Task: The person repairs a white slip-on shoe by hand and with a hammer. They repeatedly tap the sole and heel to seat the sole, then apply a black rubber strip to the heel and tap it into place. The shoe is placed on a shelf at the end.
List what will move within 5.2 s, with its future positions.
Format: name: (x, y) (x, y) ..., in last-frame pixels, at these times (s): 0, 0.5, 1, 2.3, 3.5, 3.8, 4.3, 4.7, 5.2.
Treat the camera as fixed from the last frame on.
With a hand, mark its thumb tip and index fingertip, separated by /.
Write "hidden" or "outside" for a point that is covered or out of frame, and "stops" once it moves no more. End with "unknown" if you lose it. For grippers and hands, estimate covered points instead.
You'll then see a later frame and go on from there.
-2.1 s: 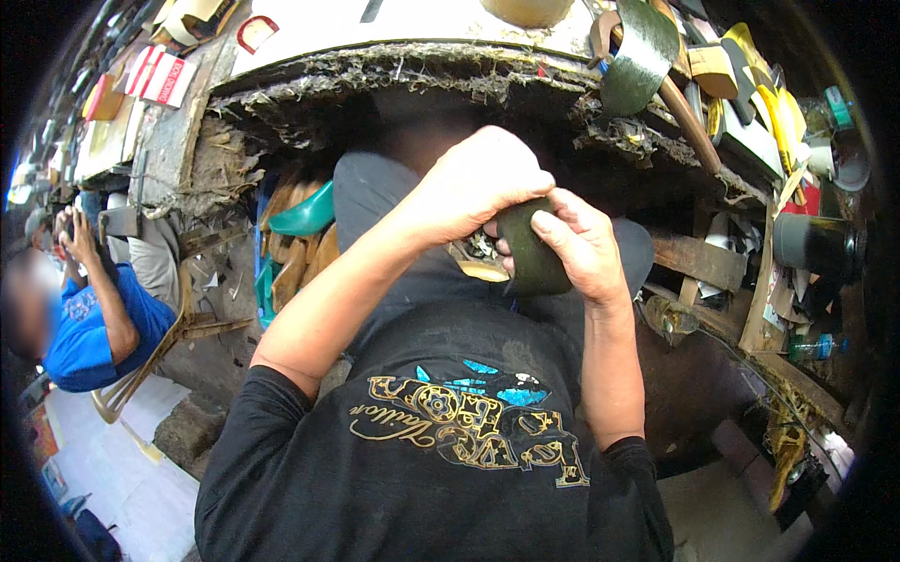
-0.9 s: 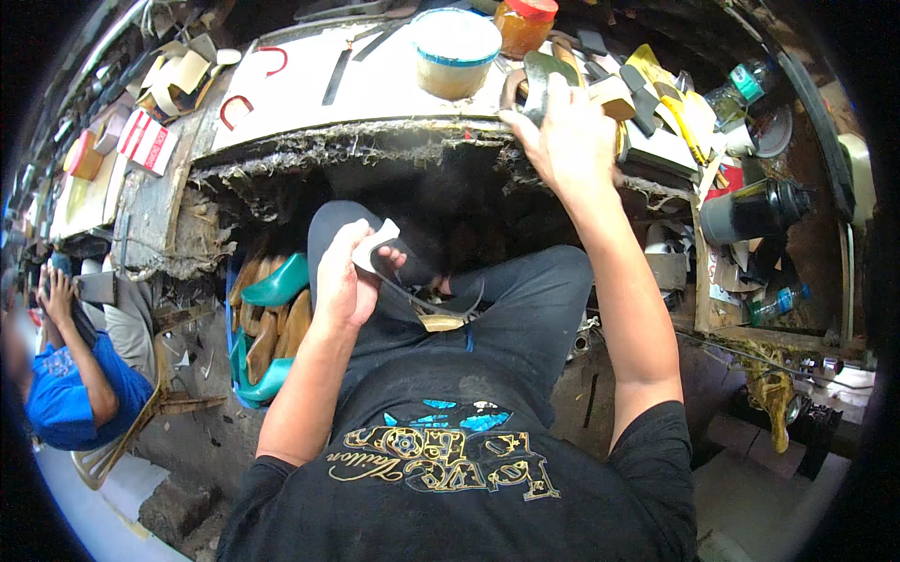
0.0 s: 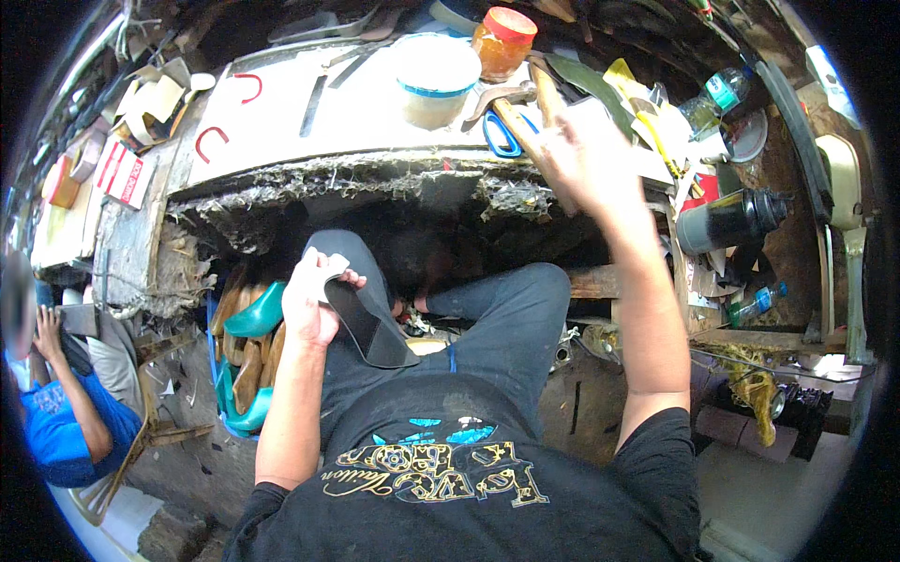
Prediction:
black shoe sole with white heel: (366, 320) (365, 317) (369, 330) (367, 324) (353, 319) (352, 320) (324, 320) (333, 315) (451, 292)
cobbler's hammer with wooden handle: (517, 124) (536, 174) (386, 287) (400, 292) (375, 289) (373, 291) (379, 344) (373, 337) (520, 318)
left hand: (314, 253)/(323, 266) (306, 253)/(323, 254) (313, 257)/(325, 268) (315, 271)/(330, 269) (301, 279)/(310, 281) (293, 278)/(310, 273) (287, 275)/(309, 276) (307, 271)/(318, 280) (423, 233)/(432, 250)
right hand: (551, 141)/(559, 114) (522, 220)/(517, 197) (359, 304)/(360, 288) (367, 298)/(377, 302) (348, 297)/(346, 288) (346, 301)/(344, 291) (366, 339)/(372, 333) (362, 329)/(369, 325) (496, 318)/(491, 330)

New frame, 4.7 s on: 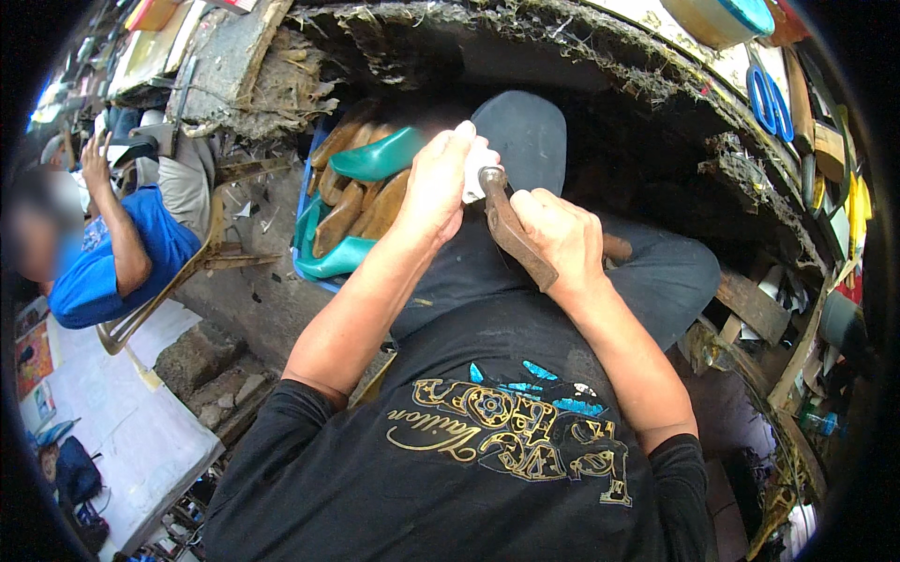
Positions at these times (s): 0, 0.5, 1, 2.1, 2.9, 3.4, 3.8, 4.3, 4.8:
black shoe sole with white heel: (481, 190) (657, 240) (699, 294) (669, 270) (675, 266) (686, 261) (695, 279) (673, 287) (677, 286)
cobbler's hammer with wooden handle: (523, 236) (696, 306) (709, 338) (697, 321) (704, 316) (701, 323) (698, 334) (711, 318) (721, 328)
left hand: (468, 126)/(478, 142) (662, 154)/(656, 177) (735, 237)/(715, 251) (697, 213)/(688, 232) (686, 202)/(684, 211) (665, 199)/(669, 211) (676, 221)/(682, 233) (693, 244)/(682, 259) (681, 239)/(691, 258)
right hand: (513, 222)/(525, 220) (679, 294)/(660, 299) (721, 322)/(694, 341) (692, 302)/(671, 322) (696, 299)/(675, 326) (691, 311)/(669, 307) (690, 324)/(676, 298) (712, 300)/(690, 310) (730, 317)/(699, 335)

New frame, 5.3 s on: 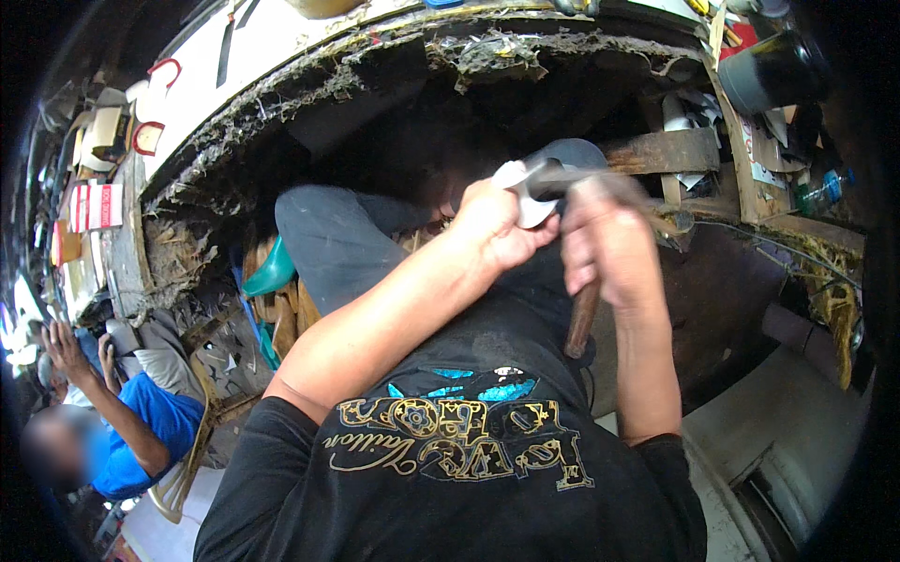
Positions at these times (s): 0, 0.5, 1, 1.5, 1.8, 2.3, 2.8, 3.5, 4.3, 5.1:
black shoe sole with white heel: (540, 197) (531, 211) (540, 209) (518, 212) (542, 196) (537, 212) (527, 242) outside outside outside
cobbler's hammer with wooden handle: (591, 204) (619, 226) (561, 259) (600, 236) (631, 212) (619, 261) (563, 293) stops
left hand: (511, 166)/(537, 165) (518, 169)/(524, 184) (502, 179)/(504, 194) (503, 170)/(504, 189) (531, 152)/(529, 177) (518, 164)/(516, 200) (534, 236)/(514, 229) (645, 88)/(636, 84) (499, 202)/(501, 201) (610, 127)/(566, 63)
right hand: (578, 183)/(571, 227) (574, 240)/(584, 221) (525, 263)/(547, 253) (558, 242)/(552, 234) (644, 212)/(619, 239) (593, 264)/(586, 282) (554, 301)/(578, 303) outside outside (649, 8)/(637, 19)

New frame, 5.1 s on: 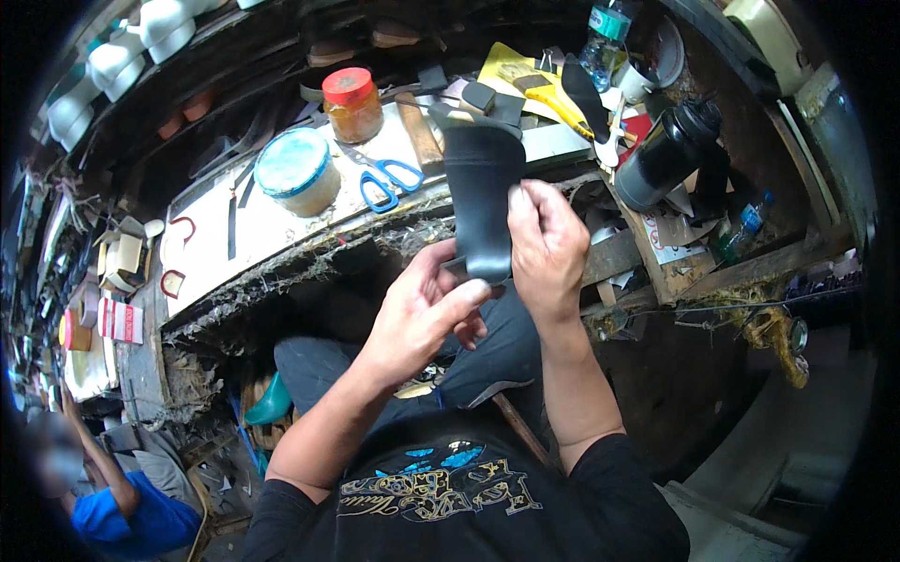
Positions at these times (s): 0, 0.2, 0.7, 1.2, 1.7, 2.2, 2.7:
black shoe sole with white heel: (586, 103) (586, 103) (582, 94) (520, 36) (533, 103) (495, 115) (495, 115)
black rubber shoe sole without heel: (481, 190) (466, 218) (438, 276) (432, 286) (435, 307) (461, 403) (488, 338)
left hand: (490, 297)/(469, 245) (448, 305)/(457, 268) (402, 357)/(413, 319) (404, 364)/(412, 325) (401, 370)/(413, 337) (416, 413)/(437, 388) (168, 252)/(164, 238)
right hand: (515, 190)/(510, 200) (488, 248)/(485, 250) (604, 122)/(606, 121) (591, 21)/(585, 23) (578, 130)/(581, 141) (468, 412)/(458, 391) (493, 337)/(474, 321)

